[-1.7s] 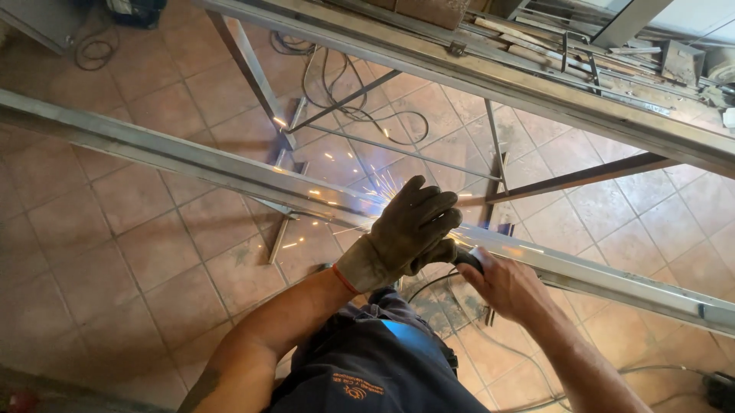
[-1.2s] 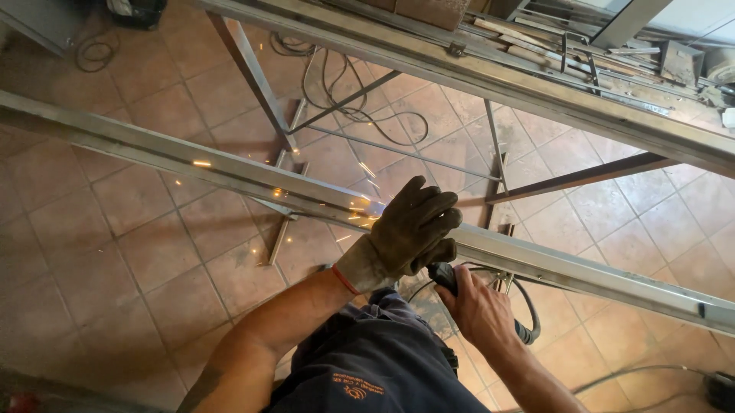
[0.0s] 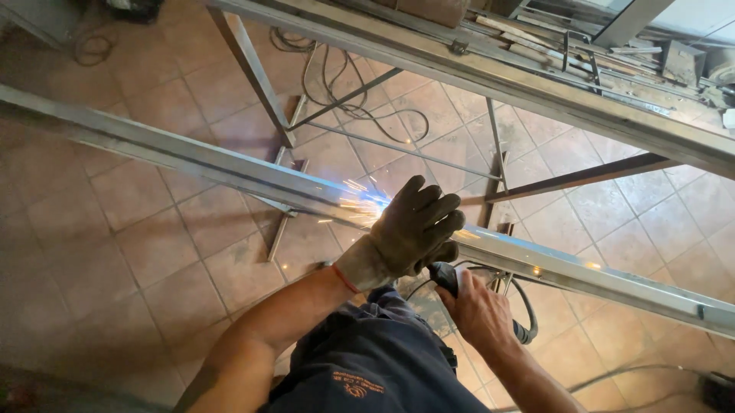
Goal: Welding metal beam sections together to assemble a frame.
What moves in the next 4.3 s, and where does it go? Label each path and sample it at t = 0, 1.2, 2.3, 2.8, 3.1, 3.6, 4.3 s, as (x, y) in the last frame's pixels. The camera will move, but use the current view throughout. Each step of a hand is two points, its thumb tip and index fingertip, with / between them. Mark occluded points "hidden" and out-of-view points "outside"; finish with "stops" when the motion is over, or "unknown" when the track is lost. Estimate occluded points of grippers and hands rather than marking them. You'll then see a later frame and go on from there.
black MIG welding torch: (444, 275) (463, 262) (448, 275) (450, 272) (464, 263) (457, 266) (452, 273)
left hand: (453, 227)/(457, 218) (458, 225)/(458, 216) (461, 232)/(458, 215) (452, 219)/(456, 213) (456, 227)/(457, 217) (433, 221)/(439, 193) (460, 234)/(459, 214)
right hand: (438, 291)/(461, 282) (456, 271)/(471, 273) (444, 291)/(461, 280) (447, 287)/(466, 278) (455, 275)/(475, 273) (459, 284)/(471, 276) (449, 287)/(463, 277)

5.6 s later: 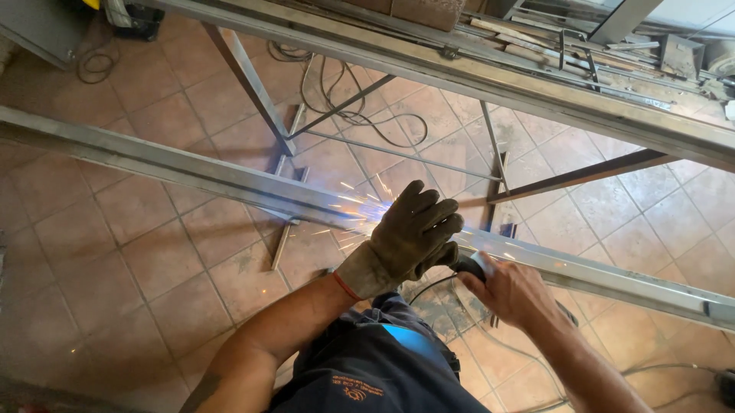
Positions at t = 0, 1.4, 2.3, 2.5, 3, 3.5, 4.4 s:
black MIG welding torch: (467, 265) (458, 273) (454, 283) (452, 279) (448, 281) (464, 264) (452, 280)
left hand: (458, 234)/(457, 221) (456, 231)/(455, 218) (385, 202)/(386, 180) (393, 211)/(400, 176) (452, 234)/(456, 226) (453, 238)/(456, 225) (435, 237)/(439, 206)
right hand: (460, 280)/(473, 273) (455, 291)/(473, 276) (454, 299)/(466, 286) (449, 293)/(464, 283) (443, 295)/(465, 288) (459, 279)/(477, 275) (448, 294)/(465, 283)

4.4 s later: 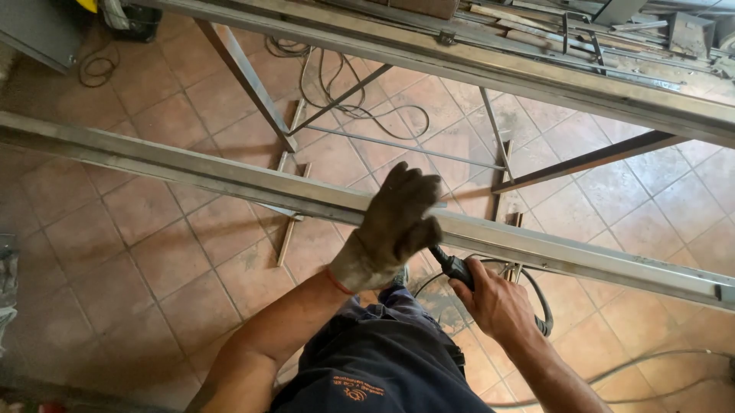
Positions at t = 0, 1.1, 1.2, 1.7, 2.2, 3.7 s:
black MIG welding torch: (455, 268) (470, 265) (468, 269) (460, 268) stops
left hand: (434, 223)/(437, 191) (404, 207)/(415, 175) (397, 209)/(400, 175) (460, 222)/(460, 208) (452, 209)/(456, 207) (405, 203)/(417, 176)
right hand: (451, 283)/(468, 271) (468, 280)/(478, 269) (468, 281)/(480, 276) (457, 281)/(472, 275) stops

